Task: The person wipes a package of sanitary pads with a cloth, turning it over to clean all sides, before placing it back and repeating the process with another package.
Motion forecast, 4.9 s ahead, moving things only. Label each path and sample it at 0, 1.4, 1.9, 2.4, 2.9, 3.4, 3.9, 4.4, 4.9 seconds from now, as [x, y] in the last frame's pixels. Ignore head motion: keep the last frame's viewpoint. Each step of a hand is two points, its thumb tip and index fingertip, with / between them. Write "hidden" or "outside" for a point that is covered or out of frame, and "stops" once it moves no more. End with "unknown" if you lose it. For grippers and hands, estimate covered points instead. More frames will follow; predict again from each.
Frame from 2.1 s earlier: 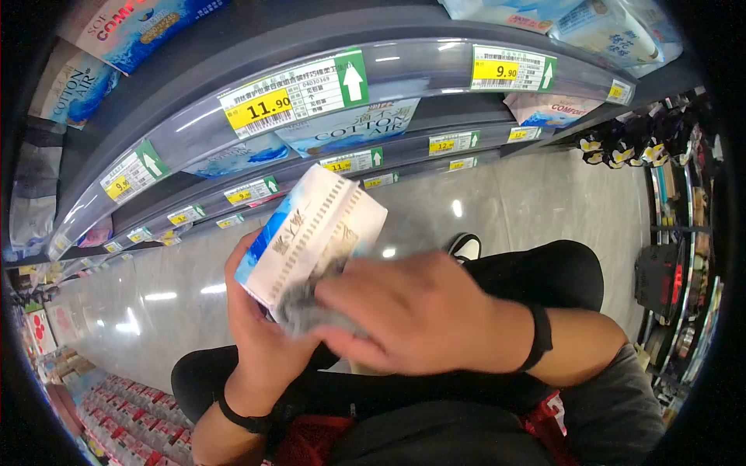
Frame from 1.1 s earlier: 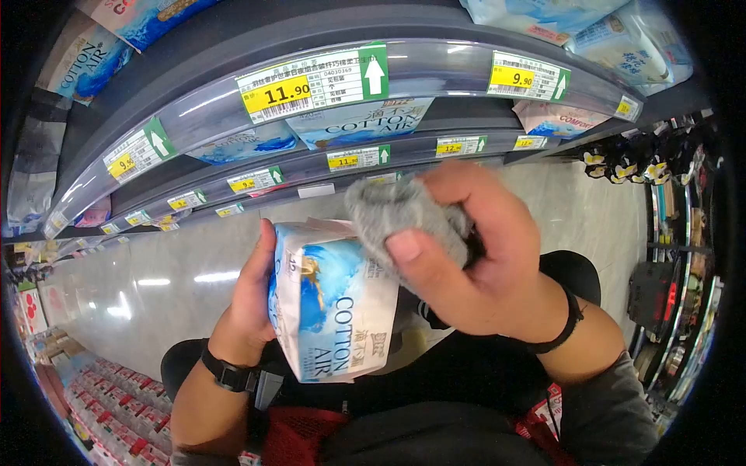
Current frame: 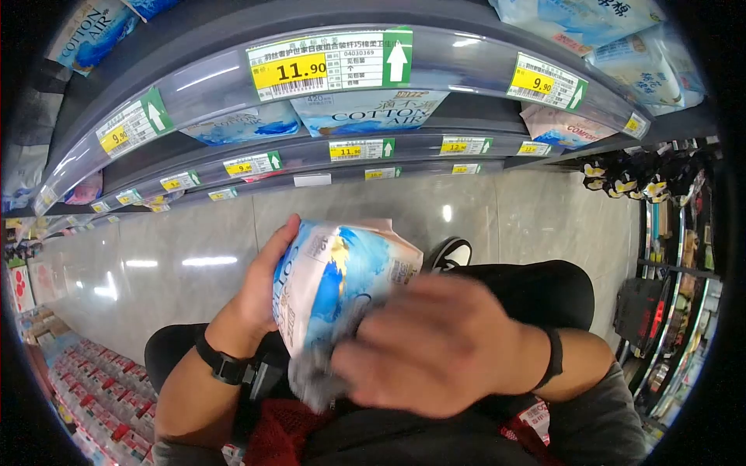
blue and white Cotton Air pad package: [336, 283] [339, 284] [337, 307] [330, 283] [322, 307] [327, 292] [309, 257] [311, 280] [327, 308]
gray cleaning cloth: [323, 363] [323, 367] [357, 294] [320, 392] [381, 284] [324, 402] [338, 358] [343, 369] [346, 355]
left hand: [293, 216]/[352, 234] [291, 216]/[347, 228] [292, 213]/[349, 222] [268, 210]/[329, 217] [268, 215]/[334, 220] [267, 213]/[326, 218] [251, 199]/[303, 198] [248, 205]/[304, 210] [293, 230]/[334, 244]
right hand: [358, 383]/[349, 348] [361, 382]/[352, 353] [377, 348]/[380, 299] [361, 392]/[344, 371] [387, 323]/[397, 276] [370, 406]/[347, 388] [365, 381]/[356, 344] [367, 382]/[357, 352] [371, 382]/[364, 339]

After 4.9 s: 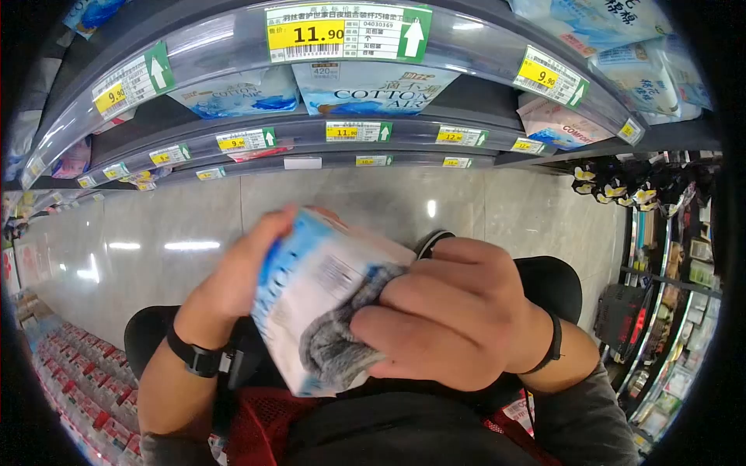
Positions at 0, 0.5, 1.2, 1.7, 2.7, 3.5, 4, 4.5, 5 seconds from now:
blue and white Cotton Air pad package: [317, 289] [307, 292] [302, 225] [286, 234] [301, 194] [297, 196] [278, 193] [289, 206] [282, 207]
gray cleaning cloth: [343, 334] [360, 302] [387, 235] [388, 232] [449, 202] [411, 236] [398, 233] [337, 282] [394, 186]
left hand: [286, 205]/[326, 223] [255, 190]/[308, 204] [207, 184]/[266, 170] [211, 193]/[247, 183] [234, 301]/[169, 154] [332, 304]/[179, 168] [315, 293]/[158, 171] [316, 306]/[196, 176] [321, 306]/[183, 186]
right hand: [368, 364]/[363, 317] [379, 327]/[390, 275] [381, 204]/[368, 207] [337, 299]/[360, 194] [382, 219]/[382, 154] [370, 216]/[345, 188] [350, 237]/[347, 193] [327, 308]/[338, 255] [363, 224]/[394, 203]

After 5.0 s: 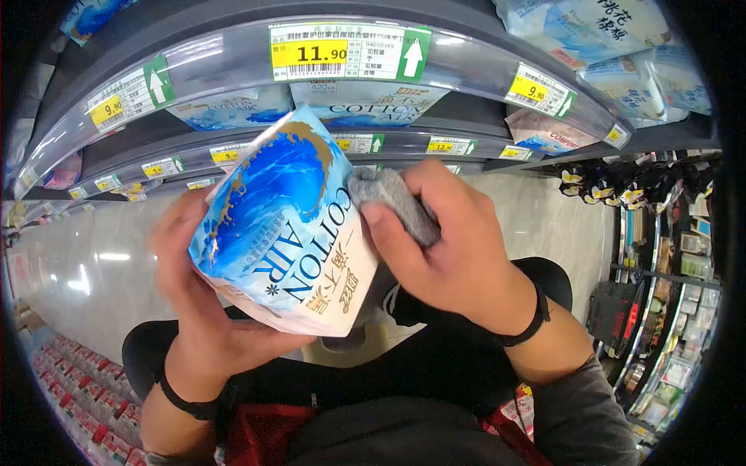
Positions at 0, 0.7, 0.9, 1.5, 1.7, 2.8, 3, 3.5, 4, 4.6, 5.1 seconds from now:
blue and white Cotton Air pad package: [286, 224] [311, 239] [320, 241] [311, 247] [300, 265] [307, 210] [296, 207] [309, 219] [312, 225] [318, 229] [335, 223]
gray cleaning cloth: [393, 200] [372, 229] [379, 204] [367, 230] [355, 249] [394, 234] [383, 251] [350, 262] [360, 253] [420, 199] [328, 288]
left hand: [324, 317]/[190, 205] [336, 320]/[271, 229] [344, 322]/[289, 231] [317, 321]/[272, 182] [332, 332]/[274, 186] [341, 315]/[225, 175] [337, 310]/[234, 187] [334, 308]/[259, 209] [340, 309]/[269, 215] [343, 308]/[275, 214] [327, 294]/[303, 219]
right hand: [364, 237]/[392, 217] [345, 267]/[375, 239] [346, 246]/[374, 218] [347, 202]/[366, 210] [319, 246]/[341, 228] [351, 223]/[358, 178] [352, 246]/[355, 200] [347, 281]/[349, 231] [346, 284]/[381, 267] [396, 215]/[421, 200] [335, 299]/[354, 265]

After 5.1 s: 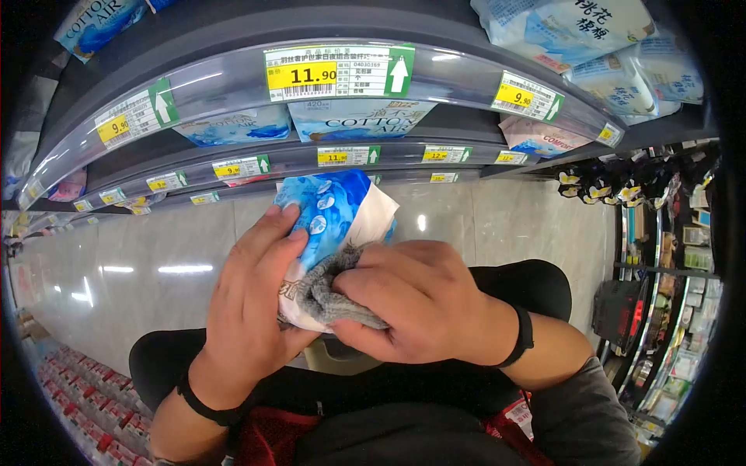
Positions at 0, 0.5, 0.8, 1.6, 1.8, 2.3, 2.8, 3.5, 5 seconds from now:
blue and white Cotton Air pad package: [332, 233] [323, 251] [325, 253] [335, 242] [314, 238] [311, 233] [321, 243] [322, 256] [296, 248]
gray cleaning cloth: [326, 294] [378, 217] [375, 221] [343, 277] [414, 221] [394, 209] [425, 193] [411, 215] [412, 195]
left hand: [327, 300]/[302, 230] [327, 305]/[298, 231] [327, 310]/[299, 234] [336, 315]/[293, 230] [350, 320]/[275, 209] [343, 311]/[269, 209] [346, 323]/[261, 204] [336, 336]/[251, 190] [309, 300]/[229, 218]
right hand: [334, 304]/[350, 271] [355, 262]/[378, 242] [348, 271]/[374, 248] [347, 308]/[363, 282] [386, 248]/[407, 207] [369, 248]/[380, 209] [401, 170]/[405, 166] [409, 153]/[385, 161] [428, 152]/[400, 138]

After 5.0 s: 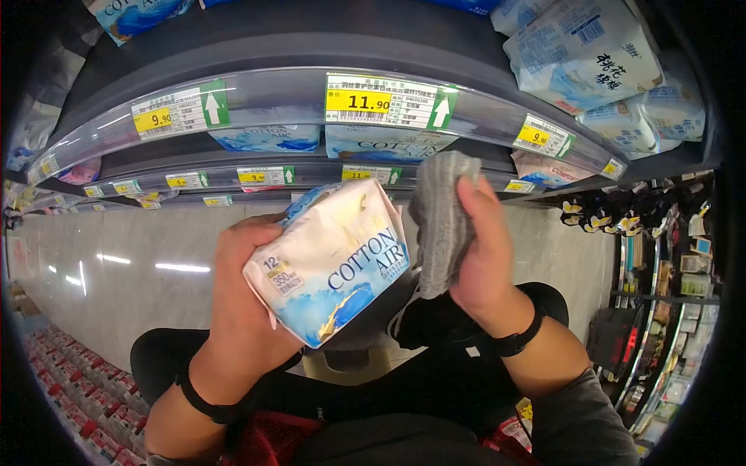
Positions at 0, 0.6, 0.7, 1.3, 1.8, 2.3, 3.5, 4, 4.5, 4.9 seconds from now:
blue and white Cotton Air pad package: [330, 259] [360, 272] [375, 258] [354, 262] [341, 272] [341, 266] [351, 237] [335, 263] [332, 250] [349, 254]
gray cleaning cloth: [441, 219] [396, 251] [346, 321] [352, 293] [412, 233] [444, 199] [425, 263] [407, 240] [419, 227] [396, 224]
left hand: [334, 308]/[271, 225] [362, 298]/[339, 241] [360, 306]/[339, 244] [351, 301]/[317, 238] [345, 310]/[303, 241] [353, 310]/[295, 236] [286, 301]/[277, 202] [342, 327]/[279, 254] [335, 297]/[306, 240] [353, 296]/[329, 243]
right hand: [458, 183]/[432, 167] [380, 278]/[398, 256] [360, 337]/[376, 314] [358, 319]/[376, 296] [397, 253]/[424, 241] [430, 198]/[441, 199] [410, 193]/[388, 202] [398, 204]/[389, 218] [405, 243]/[424, 232] [391, 245]/[406, 220]

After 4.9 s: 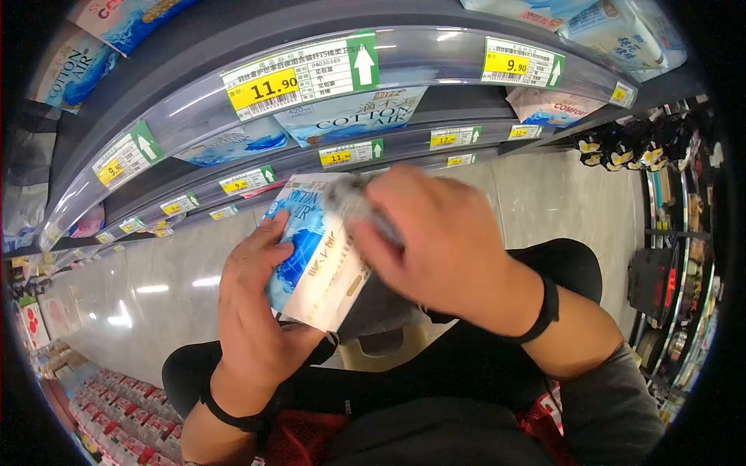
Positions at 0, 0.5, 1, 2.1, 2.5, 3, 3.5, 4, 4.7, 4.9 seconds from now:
blue and white Cotton Air pad package: [317, 249] [327, 241] [296, 239] [298, 246] [294, 256] [280, 224] [288, 250] [230, 247] hidden hidden
gray cleaning cloth: [359, 207] [301, 283] [393, 189] [407, 190] [378, 213] [391, 250] [377, 202] [366, 204] [361, 228] [362, 229]
left hand: [337, 292]/[286, 244] [338, 299]/[285, 242] [318, 295]/[246, 223] [291, 317]/[219, 220] [208, 250]/[268, 212] [194, 229]/[252, 200] [269, 301]/[238, 218] [211, 315]/[161, 250] unknown
right hand: [360, 231]/[367, 201] [335, 311]/[338, 294] [380, 207]/[397, 180] [386, 157]/[384, 170] [336, 248]/[338, 188] [353, 209]/[358, 178] [350, 246]/[355, 168] [333, 251]/[335, 175] [330, 280]/[321, 191] [333, 281]/[325, 193]

